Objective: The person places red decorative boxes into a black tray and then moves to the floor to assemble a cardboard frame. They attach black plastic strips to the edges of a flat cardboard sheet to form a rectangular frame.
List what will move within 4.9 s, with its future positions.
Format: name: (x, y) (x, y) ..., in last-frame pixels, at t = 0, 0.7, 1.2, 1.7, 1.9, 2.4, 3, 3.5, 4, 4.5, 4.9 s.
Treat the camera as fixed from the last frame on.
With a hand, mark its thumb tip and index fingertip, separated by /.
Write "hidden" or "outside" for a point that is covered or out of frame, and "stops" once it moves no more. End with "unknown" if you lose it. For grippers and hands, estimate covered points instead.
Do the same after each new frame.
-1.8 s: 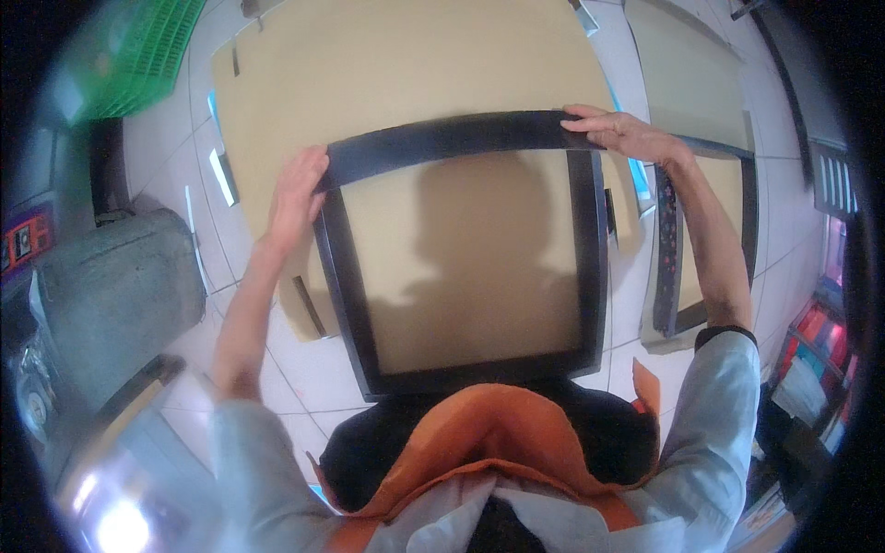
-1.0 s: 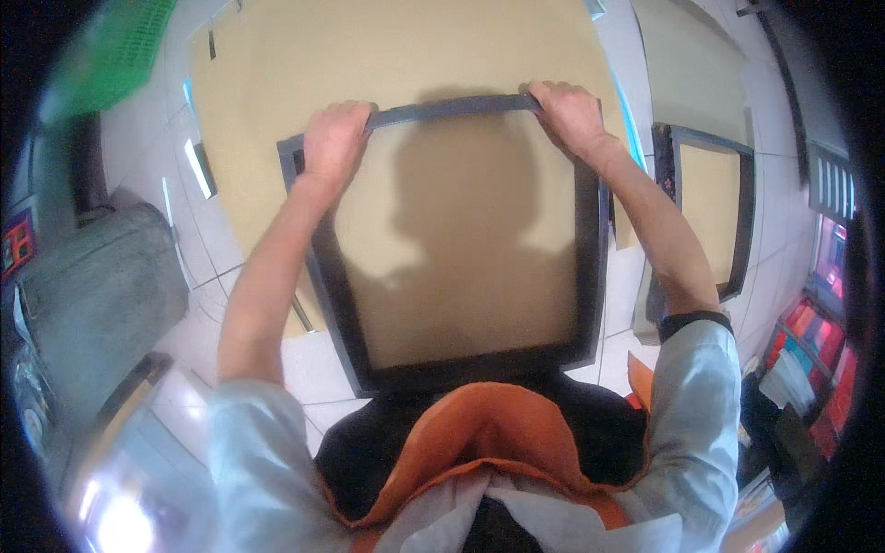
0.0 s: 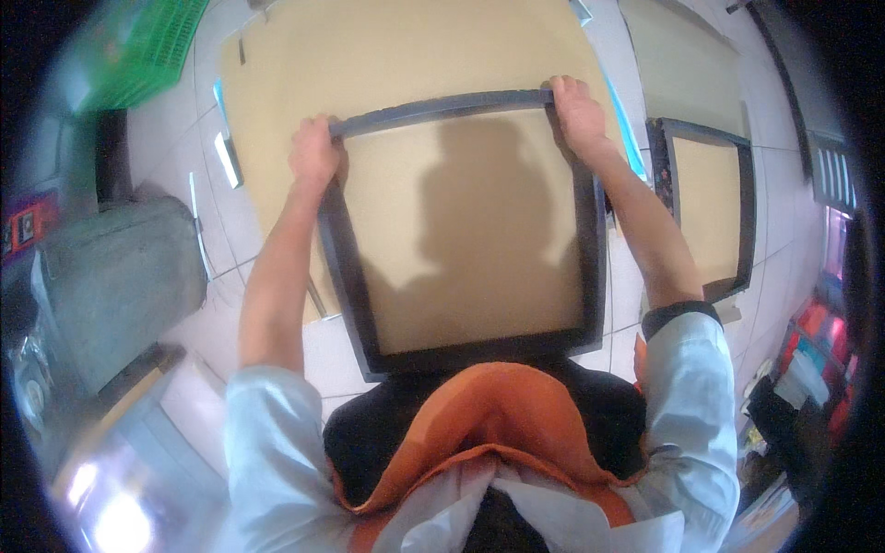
black-edged cardboard tray: (466, 229) (466, 228) (471, 231) (476, 229) (481, 228) (464, 224) (687, 159) (720, 230) stops
black-edged cardboard tray: (412, 62) (412, 62) (412, 62) (412, 62) (412, 62) (412, 62) (412, 62) (412, 62) (401, 113) (378, 173) (427, 173)
left hand: (330, 138)/(328, 127) (332, 147)/(326, 123) (353, 214)/(311, 181) (392, 120)/(394, 113) (399, 125)/(399, 105) (356, 333)/(339, 317) (425, 218)/(433, 179) (350, 253)/(338, 237) (285, 226)/(273, 235) (267, 295)/(267, 280) (292, 261)/(286, 250)
right hand: (561, 104)/(553, 90) (560, 100)/(556, 75) (591, 188)/(614, 156) (569, 103)/(568, 70) (566, 100)/(580, 62) (591, 299)/(596, 275) (706, 308)/(709, 303) (715, 316)/(724, 314) (596, 132)/(612, 123) (646, 177)/(649, 174) (625, 183)/(627, 161)

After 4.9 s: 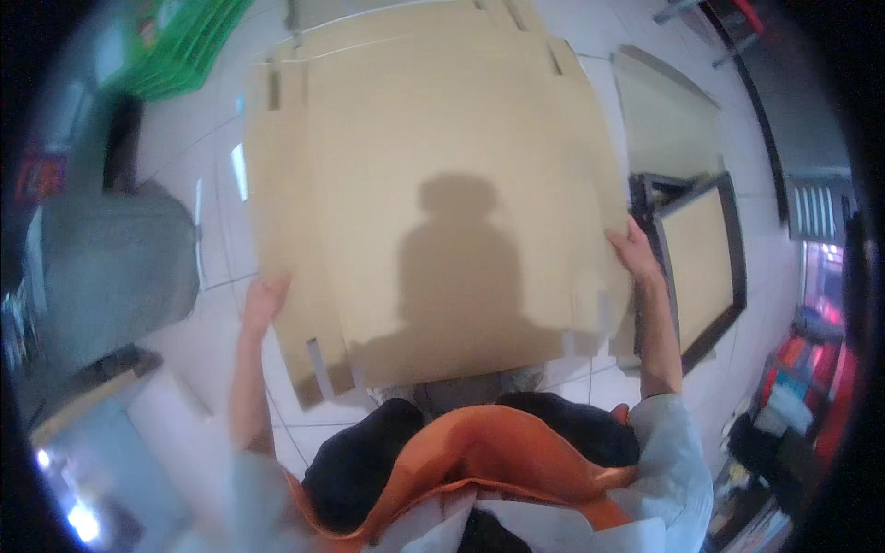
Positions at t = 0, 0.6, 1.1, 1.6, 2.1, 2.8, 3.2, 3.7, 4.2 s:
black-edged cardboard tray: (440, 207) (450, 204) (452, 208) (450, 236) (449, 216) (445, 202) (440, 200) (438, 193) (422, 179)
left hand: (290, 281)/(284, 271) (334, 256)/(308, 238) (346, 263)/(341, 235) (327, 345)/(346, 314) (382, 329)/(386, 319) (439, 313)/(463, 300) (468, 298)/(506, 284) (468, 305)/(501, 294) (462, 262)/(474, 256)
right hand: (608, 232)/(610, 212) (568, 228)/(579, 210) (566, 237)/(577, 204) (604, 310)/(582, 290) (592, 310)/(566, 301) (541, 286)/(535, 281) (525, 296)/(520, 283) (561, 337)/(550, 326) (525, 299)/(507, 269)

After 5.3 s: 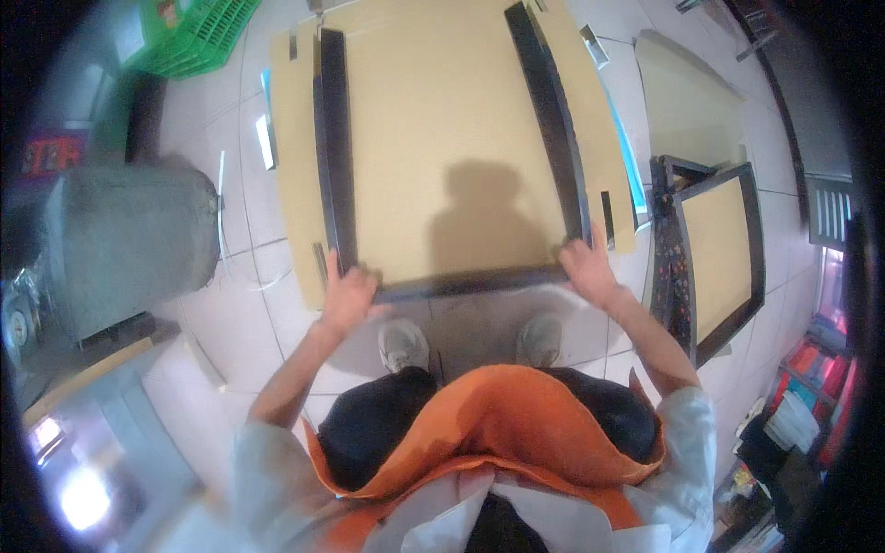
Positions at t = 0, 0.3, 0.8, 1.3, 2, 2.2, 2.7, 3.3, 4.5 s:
black-edged cardboard tray: (449, 159) (470, 213) (470, 219) (468, 229) (467, 232) (465, 234) (469, 238) stops
left hand: (380, 312)/(371, 287) (366, 291)/(358, 265) (376, 128)/(361, 128) (380, 127)/(367, 138) (381, 132)/(342, 115) (373, 131)/(349, 121) (342, 158)/(353, 143) (412, 153)/(416, 123) (354, 144)/(353, 130)
right hand: (564, 284)/(564, 258) (586, 272)/(593, 240) (546, 110)/(553, 110) (548, 118)/(544, 118) (554, 128)/(573, 121) (555, 124)/(575, 113) (579, 155)/(576, 130) (555, 152)/(545, 127) (565, 128)/(563, 116)

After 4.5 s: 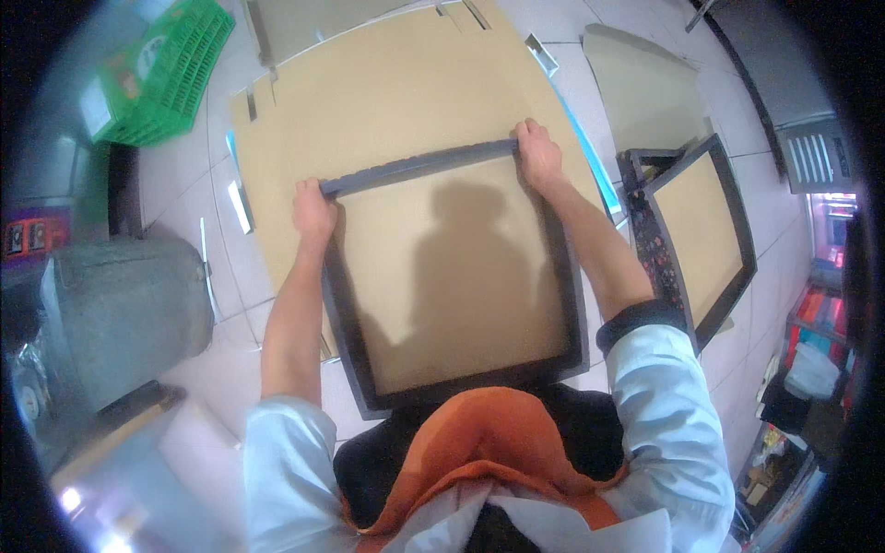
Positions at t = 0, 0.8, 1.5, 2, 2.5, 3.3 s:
black-edged cardboard tray: (449, 276) (494, 219) (692, 231) (709, 247) (711, 242) (707, 238)
flat die-cut cardboard sheet: (394, 104) (394, 104) (394, 104) (394, 104) (394, 104) (390, 174)
left hand: (323, 198)/(320, 184) (359, 356)/(352, 335) (413, 327)/(414, 309) (313, 306)/(307, 294) (330, 315)/(321, 302) (284, 254)/(272, 259)
right hand: (526, 145)/(521, 133) (603, 329)/(610, 315) (720, 347)/(713, 346) (681, 293)/(692, 278) (688, 322)/(694, 302) (567, 153)/(587, 141)

